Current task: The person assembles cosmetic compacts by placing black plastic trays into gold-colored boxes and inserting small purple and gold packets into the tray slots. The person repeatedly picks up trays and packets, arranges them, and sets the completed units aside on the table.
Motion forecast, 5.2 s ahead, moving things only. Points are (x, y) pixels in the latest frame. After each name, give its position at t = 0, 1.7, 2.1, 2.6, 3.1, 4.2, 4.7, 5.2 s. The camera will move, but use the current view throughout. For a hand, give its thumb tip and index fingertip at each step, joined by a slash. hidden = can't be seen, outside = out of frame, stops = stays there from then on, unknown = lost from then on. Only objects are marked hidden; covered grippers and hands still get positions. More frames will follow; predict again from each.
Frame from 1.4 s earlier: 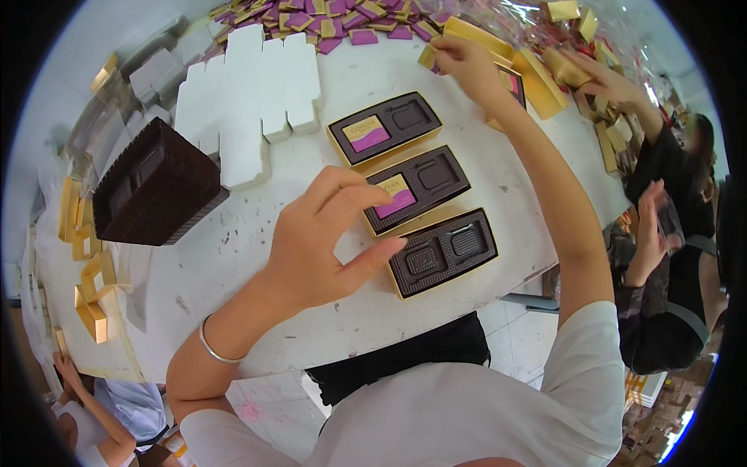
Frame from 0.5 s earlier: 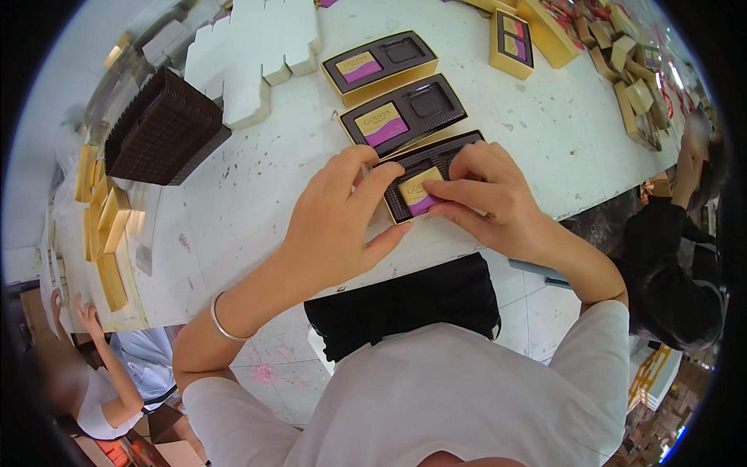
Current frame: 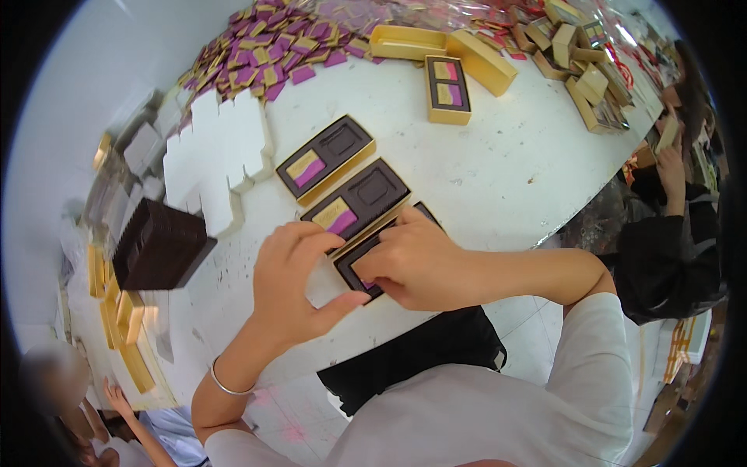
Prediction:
pink and gold packet: hidden (320, 144) (335, 145) (343, 141) stops
pink and gold packet: hidden hidden hidden hidden (487, 56) (371, 191) stops
left hand: (365, 292)/(337, 240) (322, 186)/(305, 159) (337, 199)/(324, 173) (331, 202)/(310, 162) (331, 207)/(313, 168) (347, 222)/(356, 178) (340, 224)/(349, 180) (336, 226)/(346, 182)
right hand: (379, 280)/(378, 285) (354, 145)/(336, 137) (351, 148)/(345, 144) (484, 7)/(482, 6) (487, 68)/(485, 58) (379, 207)/(390, 195) (469, 51)/(471, 49) (459, 48)/(455, 39)

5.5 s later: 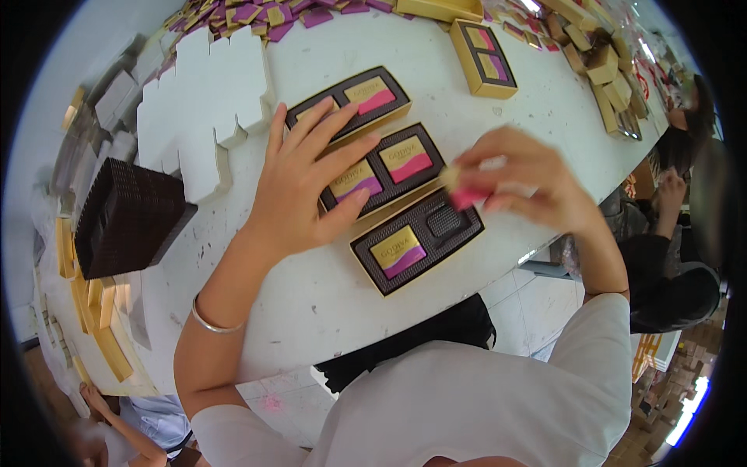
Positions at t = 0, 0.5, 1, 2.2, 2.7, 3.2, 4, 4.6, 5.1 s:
gold box with dark tray: (350, 107) (350, 107) (350, 107) (380, 112) (567, 83) (577, 71) stops
gold box with dark tray: (381, 173) (381, 173) (381, 173) (378, 184) (568, 108) (573, 93) stops
gold box with dark tray: (418, 238) (418, 238) (418, 238) (406, 243) (569, 136) (571, 121) stops
pink and gold packet: (370, 95) (370, 95) (370, 95) (393, 102) hidden hidden hidden hidden hidden
pink and gold packet: (466, 187) (442, 221) (448, 207) hidden hidden hidden hidden hidden hidden
open gold box: hidden hidden hidden hidden hidden (79, 287) (80, 295) (182, 336) (433, 157)
open gold box: hidden hidden hidden hidden hidden (99, 300) (105, 301) (247, 373) (458, 214)
open gold box: hidden hidden hidden hidden hidden hidden (129, 330) (132, 367) (300, 198)
open gold box: hidden hidden hidden hidden hidden hidden (133, 361) (170, 406) (321, 264)
left hand: (357, 190)/(372, 141) (359, 185)/(374, 139) (360, 184)/(373, 138) (372, 226)/(343, 141) (337, 196)/(308, 100) (86, 298)/(59, 289) (128, 345)/(104, 347) (151, 405)/(139, 398) (298, 247)/(295, 238)
right hand: (489, 197)/(472, 169) (459, 230)/(445, 218) (449, 228)/(432, 226) (379, 230)/(369, 148) (570, 107)/(572, 84) (350, 116)/(309, 72) (102, 280)/(95, 278) (248, 321)/(237, 318) (477, 183)/(476, 173)

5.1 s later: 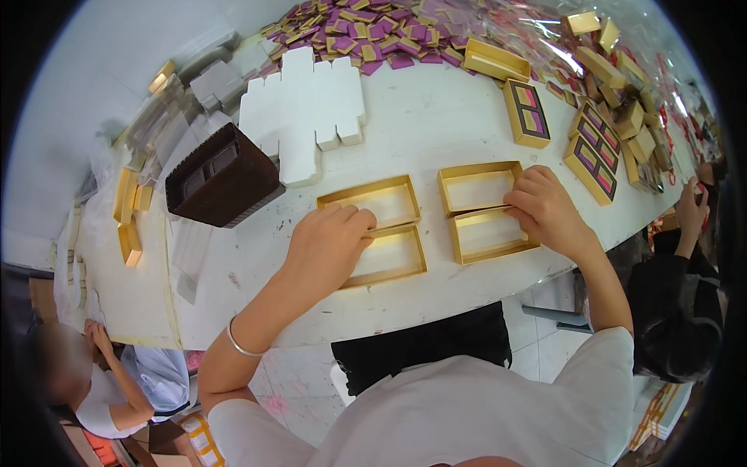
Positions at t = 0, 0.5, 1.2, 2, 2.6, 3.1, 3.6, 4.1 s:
open gold box: (480, 187) (448, 166) (453, 163) (453, 163) (426, 172) (445, 173) (439, 175) (442, 178)
open gold box: (494, 233) (466, 214) stops
open gold box: (371, 203) (371, 187) (335, 218) (328, 184) stops
open gold box: (381, 257) (382, 236) (341, 238) (375, 244) stops
dark plastic tray: hidden hidden (216, 158) (465, 112) (471, 162) (447, 164) (444, 168) (442, 173)
left hand: (365, 239)/(366, 229) (380, 232)/(369, 198) (443, 256)/(441, 229) (427, 171)/(411, 125) (418, 200)/(422, 131) (419, 202)/(425, 147) (412, 206)/(421, 152) (406, 204)/(421, 157)
right hand: (511, 213)/(511, 204) (480, 184)/(477, 168) (237, 171)/(239, 171) (484, 65)/(479, 67) (502, 175)/(488, 152) (489, 185)/(466, 154) (489, 188)/(469, 161) (493, 178)/(473, 163)

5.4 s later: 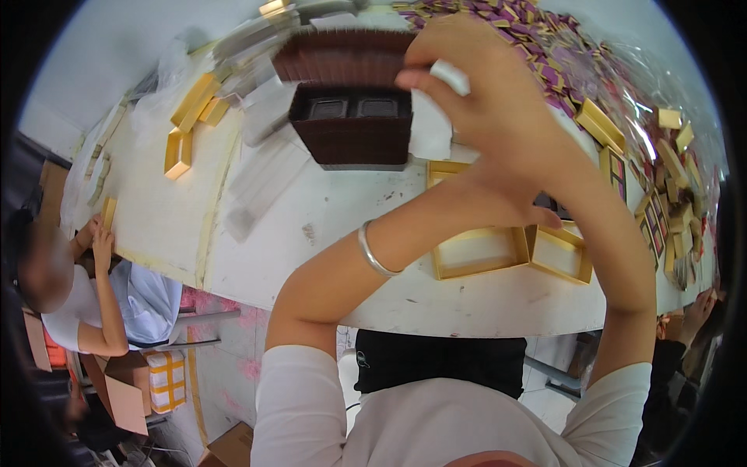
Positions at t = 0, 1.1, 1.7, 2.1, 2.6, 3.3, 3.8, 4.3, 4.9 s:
open gold box: (560, 253) (561, 258) (560, 253) (559, 253) (560, 255) (583, 257) stops
open gold box: (447, 175) (447, 175) (447, 175) (447, 175) (447, 175) (466, 190) (511, 201) (533, 219) (517, 206)
dark plastic tray: (344, 57) (571, 253) (561, 249) (558, 251) (556, 255) (586, 258) stops
dark plastic tray: hidden hidden hidden hidden hidden (345, 99) (414, 35) (544, 181) (521, 197)
left hand: (562, 219)/(559, 181) (523, 275)/(556, 225) (519, 266)/(560, 234) (513, 268)/(552, 236) (516, 275)/(548, 244) (447, 195)/(446, 168) (487, 219)/(485, 210) (507, 205)/(526, 145) (489, 227)/(502, 173)
right hand: (422, 75)/(425, 63) (579, 286)/(582, 249) (570, 282)/(578, 254) (577, 275)/(572, 257) (562, 308)/(569, 277) (420, 133)/(410, 114) (469, 50)/(471, 58) (573, 185)/(555, 163) (543, 232)/(532, 196)

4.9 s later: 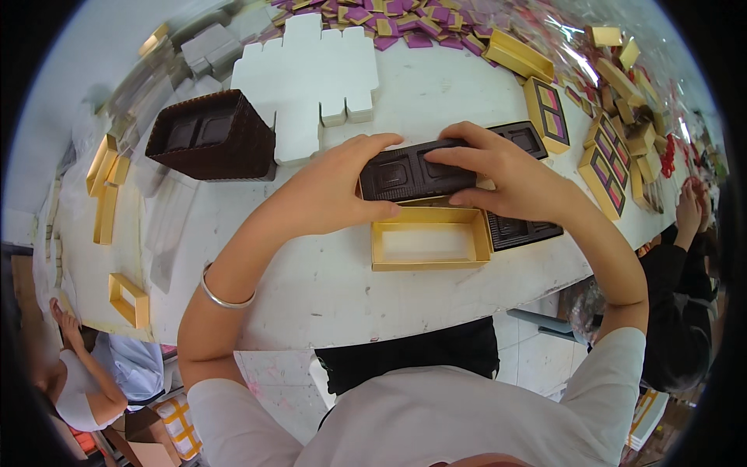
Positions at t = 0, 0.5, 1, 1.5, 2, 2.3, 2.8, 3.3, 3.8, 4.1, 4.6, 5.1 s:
open gold box: (418, 181) (409, 180) (405, 173) (422, 181) (422, 181) (422, 181) (422, 181) (422, 181) (422, 181) (422, 181) (411, 180) (418, 189)
open gold box: (430, 238) (430, 238) (430, 238) (430, 238) (423, 237) (419, 237) (412, 236) (409, 242) (424, 241) stops
dark plastic tray: (417, 170) (409, 175) (405, 172) (422, 180) (422, 180) (422, 180) (422, 180) (422, 180) (422, 180) (422, 180) (411, 179) (418, 189)
dark plastic tray: hidden hidden (199, 125) (200, 123) (419, 33) (445, 240) (443, 232) (408, 240) (424, 240) stops
purple and gold packet: hidden hidden hidden hidden hidden hidden hidden hidden hidden (427, 30) (413, 163) (400, 185)
left hand: (390, 213)/(397, 146) (381, 208)/(392, 146) (391, 208)/(391, 135) (420, 237)/(419, 168) (431, 238)/(463, 181) (385, 272)/(424, 188) (373, 277)/(383, 205) (371, 272)/(381, 212) (383, 288)/(386, 219) (390, 215)/(381, 146) (401, 214)/(396, 156) (404, 216)/(398, 165)
right hand: (463, 201)/(435, 163) (474, 193)/(444, 164) (463, 135)/(444, 98) (260, 134)/(259, 137) (527, 4)/(499, 7) (535, 252)/(494, 190) (490, 272)/(471, 232) (470, 260)/(451, 237) (481, 229)/(466, 156) (434, 42)/(434, 34) (447, 166)/(424, 150) (408, 172)/(407, 164)

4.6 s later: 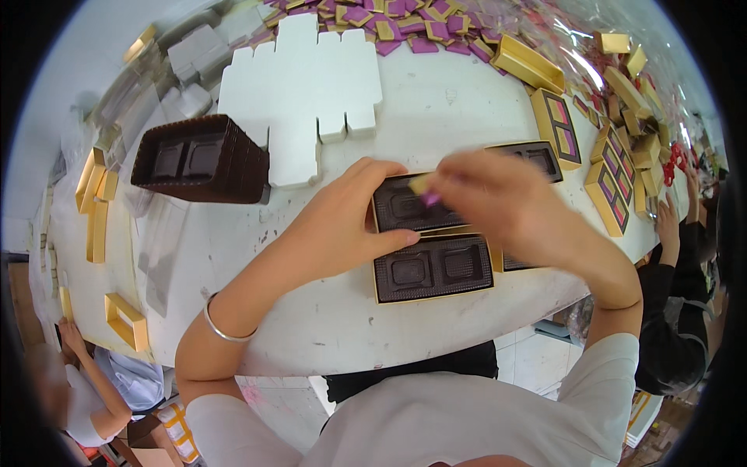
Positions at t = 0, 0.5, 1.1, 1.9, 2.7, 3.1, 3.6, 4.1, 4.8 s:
open gold box: (528, 161) (528, 161) (528, 161) (528, 161) (528, 161) (528, 161) (515, 170) (510, 171) (527, 175)
open gold box: (423, 205) (430, 213) (446, 212) stops
dark plastic tray: (528, 160) (528, 160) (528, 160) (528, 160) (528, 160) (528, 160) (516, 167) (512, 170) (530, 172)
dark plastic tray: (423, 204) (430, 213) (446, 210) stops
purple and gold packet: (426, 189) (410, 210) (417, 204) (417, 204) (417, 204) (417, 204) hidden hidden hidden
purple and gold packet: hidden hidden (429, 42) (415, 271) (422, 279) stops
purple and gold packet: hidden hidden hidden hidden (451, 35) (512, 65) (541, 168) (518, 173) (518, 174)
left hand: (410, 238)/(405, 174) (412, 239)/(407, 183) (406, 220)/(399, 160) (383, 310)/(429, 204) (392, 326)/(425, 218) (407, 287)/(426, 191) (498, 203)/(493, 140) (492, 197)/(488, 150) (494, 198)/(489, 150)
right hand: (461, 190)/(438, 173) (418, 193)/(418, 185) (440, 46)/(433, 33) (436, 287)/(430, 271) (443, 47)/(453, 34) (514, 55)/(505, 46) (533, 186)/(530, 153) (502, 182)/(501, 169) (475, 53)/(480, 46)

